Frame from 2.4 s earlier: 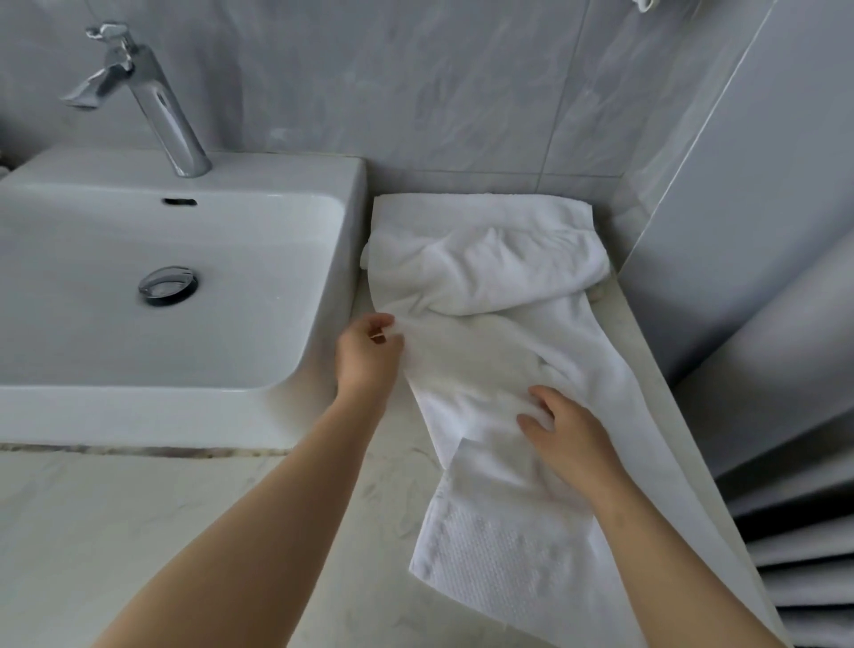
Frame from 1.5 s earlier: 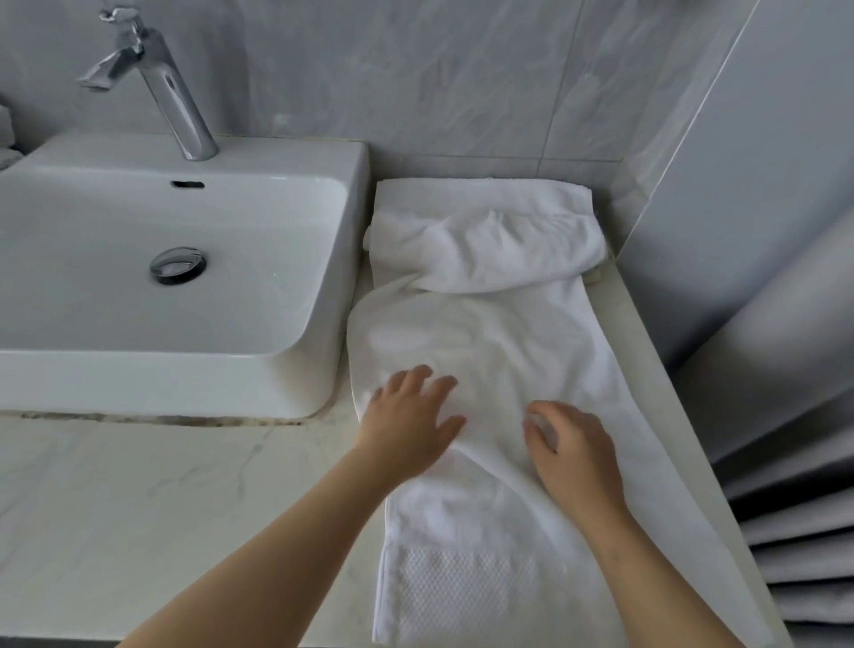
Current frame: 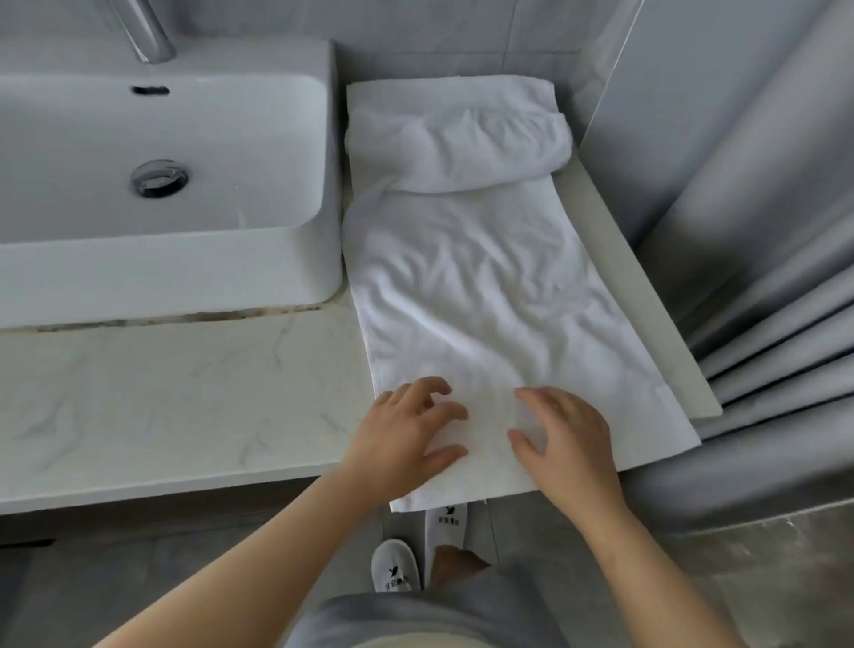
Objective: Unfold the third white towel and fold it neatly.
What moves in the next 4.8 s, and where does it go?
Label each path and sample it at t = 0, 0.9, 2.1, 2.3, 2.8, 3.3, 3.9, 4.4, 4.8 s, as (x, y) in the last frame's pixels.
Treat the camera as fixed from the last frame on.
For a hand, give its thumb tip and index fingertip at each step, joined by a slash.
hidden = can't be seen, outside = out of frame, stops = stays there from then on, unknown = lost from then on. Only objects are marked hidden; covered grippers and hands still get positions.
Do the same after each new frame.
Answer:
white hand towel with gold hotel logo: (487, 301) (468, 262) (465, 292) (466, 301) (474, 319) (483, 348) (498, 318) (484, 315) (484, 313)
left hand: (461, 450)/(458, 421) (373, 347)/(358, 338) (396, 319)/(381, 332) (377, 334)/(363, 345) (387, 339)/(373, 348) (372, 304)/(370, 311) (368, 208)/(372, 211) (367, 186)/(360, 178) (373, 187)/(362, 187)
right hand: (507, 433)/(514, 392) (619, 360)/(628, 349) (595, 326)/(604, 330) (604, 330)/(617, 338) (601, 338)/(609, 350) (647, 310)/(658, 329) (639, 198)/(655, 211) (582, 171)/(584, 174) (568, 184)/(569, 187)

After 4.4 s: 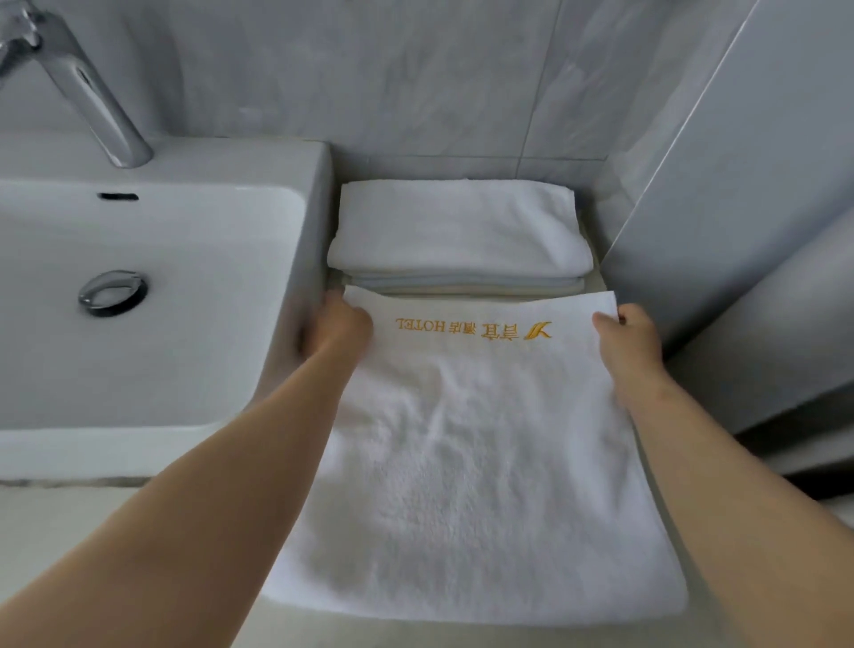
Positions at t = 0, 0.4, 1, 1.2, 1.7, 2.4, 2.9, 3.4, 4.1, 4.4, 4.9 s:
white hand towel with gold hotel logo: (478, 448) (477, 436) (476, 439) (479, 437) (482, 436) (493, 422) (494, 409) (478, 409) (477, 371) stops
left hand: (343, 314)/(340, 297) (355, 306)/(345, 300) (373, 309)/(362, 310) (382, 303)/(376, 300) (388, 297)/(383, 305) (345, 256)/(334, 267) (325, 241)/(295, 233) (325, 269)/(314, 251) (411, 307)/(367, 257) (402, 387)/(388, 351) (330, 466)/(291, 452)
right hand: (600, 314)/(602, 318) (584, 316)/(584, 319) (565, 322)/(574, 326) (560, 317)/(566, 311) (566, 289)/(564, 287) (661, 275)/(661, 278) (689, 269)/(711, 260) (645, 301)/(644, 296) (554, 302)/(578, 252) (573, 395)/(579, 362) (614, 464)/(631, 443)

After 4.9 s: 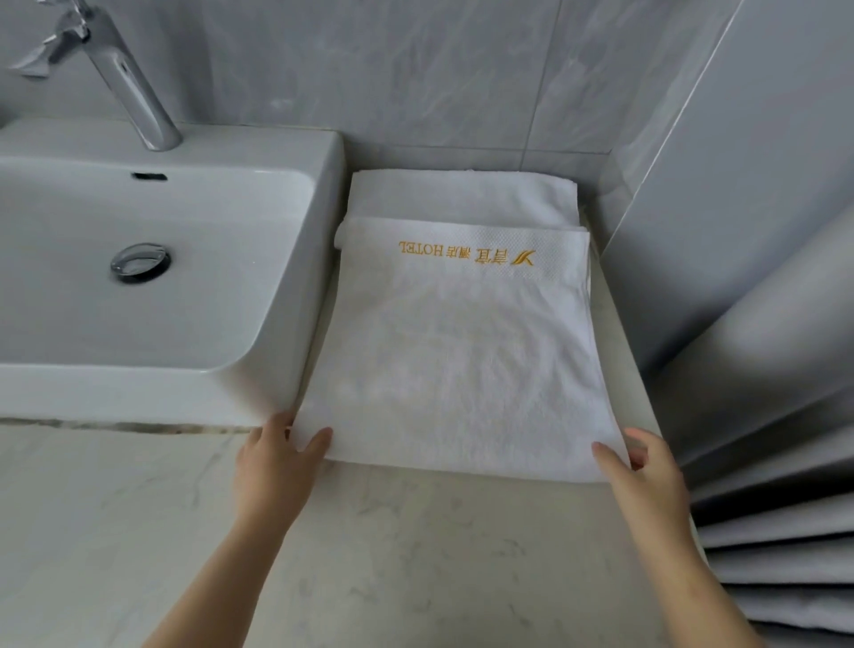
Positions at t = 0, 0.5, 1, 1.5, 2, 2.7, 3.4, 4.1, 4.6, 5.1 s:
white hand towel with gold hotel logo: (462, 350) (460, 363) (460, 353) (463, 434) (463, 434) (461, 419) (451, 419) (457, 442) (458, 397) (455, 428)
left hand: (324, 430)/(289, 416) (324, 433)/(313, 401) (405, 459)/(408, 450) (411, 383)/(415, 381) (406, 300)/(427, 291) (423, 308)/(414, 296) (418, 305)/(412, 297) (417, 289)/(409, 263) (380, 246)/(399, 231) (361, 376)/(376, 369)
right hand: (595, 443)/(614, 425) (589, 474)/(596, 439) (517, 461)/(509, 459) (540, 408)/(536, 420) (531, 306)/(522, 295) (525, 300)/(541, 300) (520, 314)/(526, 305) (559, 303)/(569, 306) (588, 265)/(581, 260) (565, 374)/(560, 376)

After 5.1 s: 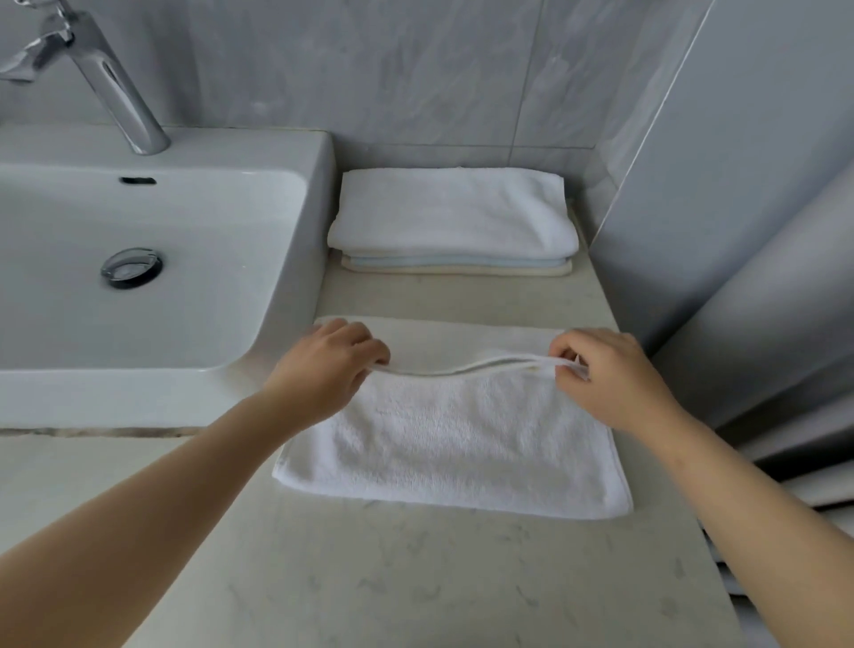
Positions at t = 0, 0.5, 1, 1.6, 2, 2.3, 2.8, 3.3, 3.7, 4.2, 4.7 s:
white hand towel with gold hotel logo: (456, 417) (454, 438) (449, 440) (460, 391) (458, 397) (457, 398) (465, 397) (472, 398) (471, 398) (480, 396) (490, 281)
left hand: (361, 372)/(376, 364) (339, 426)/(365, 425) (343, 478)/(353, 466) (355, 416)/(370, 411) (375, 449)/(393, 437) (390, 460)/(394, 447) (373, 451)/(383, 455) (399, 414)/(408, 397) (354, 377)/(342, 345) (377, 365)/(369, 369) (341, 252)/(343, 247)
right hand: (561, 360)/(556, 364) (552, 462)/(547, 461) (542, 517)/(541, 499) (567, 431)/(556, 422) (580, 431)/(561, 423) (559, 449)/(555, 435) (560, 450)/(565, 452) (548, 426)/(550, 429) (580, 390)/(607, 369) (593, 380)/(598, 383) (626, 288)/(620, 295)

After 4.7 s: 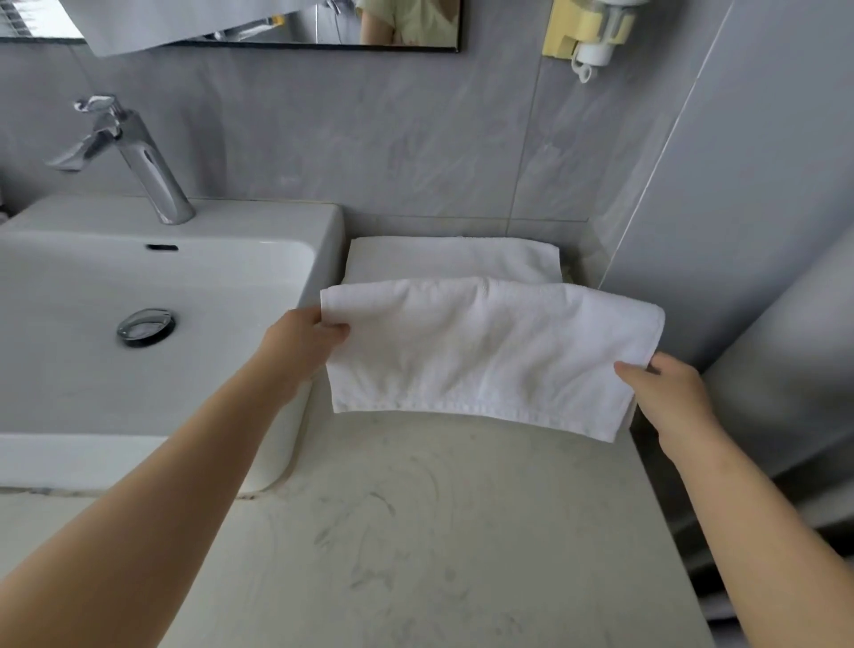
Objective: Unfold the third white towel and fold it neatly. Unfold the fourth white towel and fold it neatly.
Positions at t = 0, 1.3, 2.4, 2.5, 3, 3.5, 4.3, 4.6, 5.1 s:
white hand towel with gold hotel logo: (483, 351) (474, 442) (466, 264) (466, 266) (465, 273) (465, 273) (465, 273) (465, 273) hidden
left hand: (340, 322)/(343, 316) (348, 411)/(312, 416) (354, 231)/(343, 241) (355, 235)/(343, 241) (353, 262)/(352, 241) (399, 290)/(398, 274) (346, 547)/(341, 520) outside/(218, 625) outside
right hand: (617, 361)/(612, 368) (589, 429)/(602, 438) (568, 241)/(565, 245) (566, 243)/(563, 248) (570, 270)/(571, 265) (511, 302)/(519, 274) (409, 504)/(402, 474) (294, 599)/(290, 560) outside

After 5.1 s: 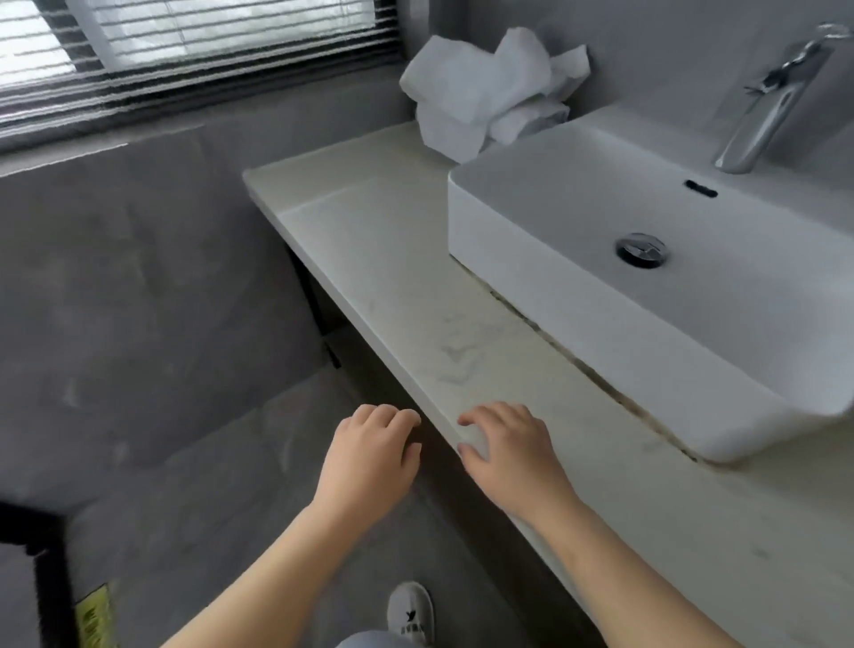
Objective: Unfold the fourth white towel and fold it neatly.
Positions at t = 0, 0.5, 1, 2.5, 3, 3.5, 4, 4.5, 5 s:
white hand towel with gold hotel logo: (480, 83) (480, 83) (480, 83) (475, 89) (425, 142) (391, 176) (379, 208) (358, 248) (465, 370)
left hand: (413, 460)/(414, 435) (302, 355)/(303, 335) (302, 224)/(304, 213) (428, 93)/(435, 88) (372, 168)/(371, 167) (357, 223)/(370, 193) (355, 238)/(354, 244) (360, 230)/(353, 249) (544, 351)/(553, 391)
right hand: (457, 429)/(452, 402) (342, 328)/(341, 316) (325, 231)/(327, 228) (470, 103)/(474, 98) (393, 158)/(396, 172) (361, 210)/(369, 218) (359, 243)/(381, 256) (385, 246)/(385, 254) (504, 378)/(523, 376)

